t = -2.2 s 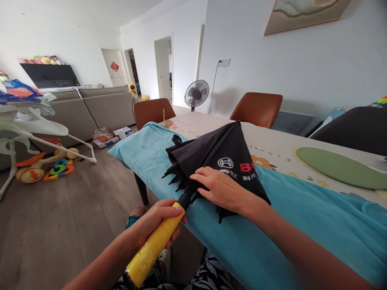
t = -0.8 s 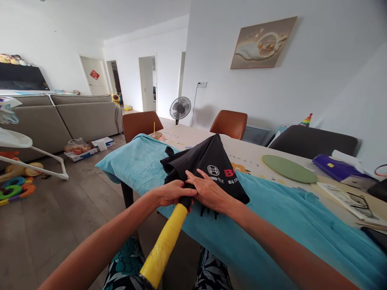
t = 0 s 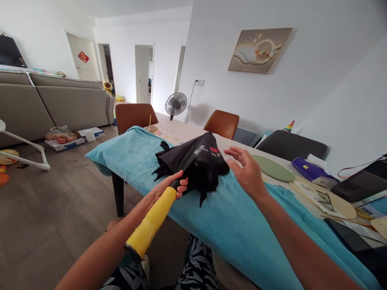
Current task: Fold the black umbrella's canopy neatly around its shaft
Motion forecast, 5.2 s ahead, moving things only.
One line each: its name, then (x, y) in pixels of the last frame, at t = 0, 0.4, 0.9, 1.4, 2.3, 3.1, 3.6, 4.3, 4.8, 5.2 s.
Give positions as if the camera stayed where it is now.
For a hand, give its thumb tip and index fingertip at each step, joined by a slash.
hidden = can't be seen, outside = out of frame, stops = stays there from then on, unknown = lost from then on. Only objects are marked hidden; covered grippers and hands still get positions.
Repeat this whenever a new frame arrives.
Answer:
left hand: (187, 173)/(187, 181) (193, 180)/(193, 189) (196, 183)/(192, 191) (193, 180)/(192, 190) (185, 172)/(192, 186) (194, 195)/(191, 195) (189, 176)/(191, 183) (193, 180)/(194, 187) (191, 178)/(191, 185) (189, 178)/(192, 185)
right hand: (227, 158)/(227, 147) (224, 158)/(222, 155) (196, 158)/(186, 150) (232, 143)/(224, 143) (194, 179)/(187, 175) (192, 185)/(189, 183) (228, 169)/(223, 160) (205, 166)/(188, 156) (216, 151)/(211, 146) (241, 175)/(233, 168)

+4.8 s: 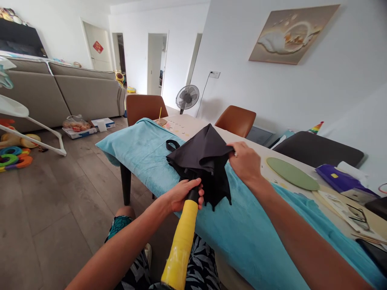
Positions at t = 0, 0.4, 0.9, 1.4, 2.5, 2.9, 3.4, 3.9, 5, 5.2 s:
left hand: (202, 179)/(202, 186) (201, 178)/(203, 186) (197, 175)/(202, 185) (201, 178)/(203, 189) (194, 176)/(199, 179) (192, 173)/(201, 179) (205, 183)/(204, 189) (197, 168)/(198, 168) (195, 176)/(204, 182) (200, 180)/(204, 184)
right hand: (233, 150)/(227, 145) (259, 180)/(249, 170) (211, 176)/(199, 169) (204, 179)/(193, 174) (242, 164)/(237, 153) (216, 168)/(206, 158) (204, 179)/(192, 171) (235, 160)/(229, 148) (209, 175)/(201, 176) (205, 179)/(198, 180)

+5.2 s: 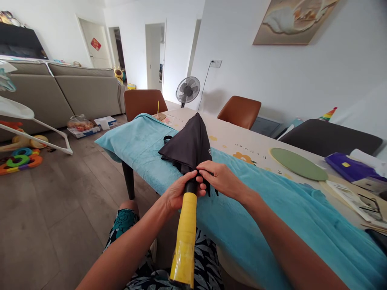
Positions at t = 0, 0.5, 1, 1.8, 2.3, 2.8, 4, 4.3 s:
left hand: (196, 172)/(200, 176) (200, 176)/(197, 178) (203, 186)/(203, 187) (192, 184)/(189, 185) (196, 186)/(193, 190) (198, 188)/(195, 191) (191, 176)/(201, 186) (199, 185)/(198, 191)
right hand: (201, 170)/(194, 172) (205, 179)/(191, 165) (192, 176)/(183, 175) (194, 178)/(178, 165) (210, 166)/(203, 155) (217, 168)/(200, 154) (201, 173)/(192, 173) (196, 177)/(188, 176)

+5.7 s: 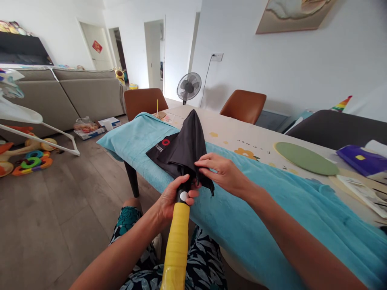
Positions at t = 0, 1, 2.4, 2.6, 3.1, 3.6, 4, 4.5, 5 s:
black umbrella with yellow handle: (187, 155) (189, 158) (179, 166) (185, 165) (188, 165) (187, 165) (186, 165) (180, 165) (184, 167)
left hand: (189, 176)/(195, 182) (195, 195)/(189, 200) (178, 186)/(173, 192) (179, 188)/(180, 192) (183, 192)/(189, 191) (184, 193)/(178, 199) (187, 198)/(182, 201) (184, 194)/(177, 203) (185, 192)/(187, 204)
right hand: (203, 168)/(193, 166) (203, 189)/(182, 171) (194, 171)/(176, 157) (214, 157)/(203, 142) (201, 182)/(200, 163) (214, 167)/(211, 166) (209, 116)/(204, 115) (186, 142)/(177, 133) (196, 180)/(184, 169)

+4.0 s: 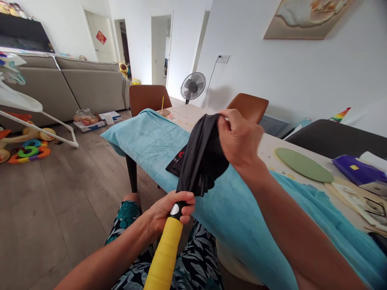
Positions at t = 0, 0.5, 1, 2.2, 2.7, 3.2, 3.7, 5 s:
black umbrella with yellow handle: (195, 164) (188, 163) (192, 165) (191, 161) (185, 162) (180, 167) (184, 164) (198, 162)
left hand: (195, 195)/(189, 198) (191, 191)/(184, 199) (192, 189)/(194, 201) (188, 190)/(183, 195) (183, 196)/(181, 198) (175, 183)/(177, 185) (180, 190)/(177, 195) (192, 184)/(184, 191)
right hand: (222, 117)/(215, 116) (199, 141)/(190, 131) (203, 178)/(192, 167) (192, 189)/(180, 170) (179, 180)/(175, 181) (194, 183)/(185, 160) (210, 156)/(211, 156) (224, 156)/(225, 157)

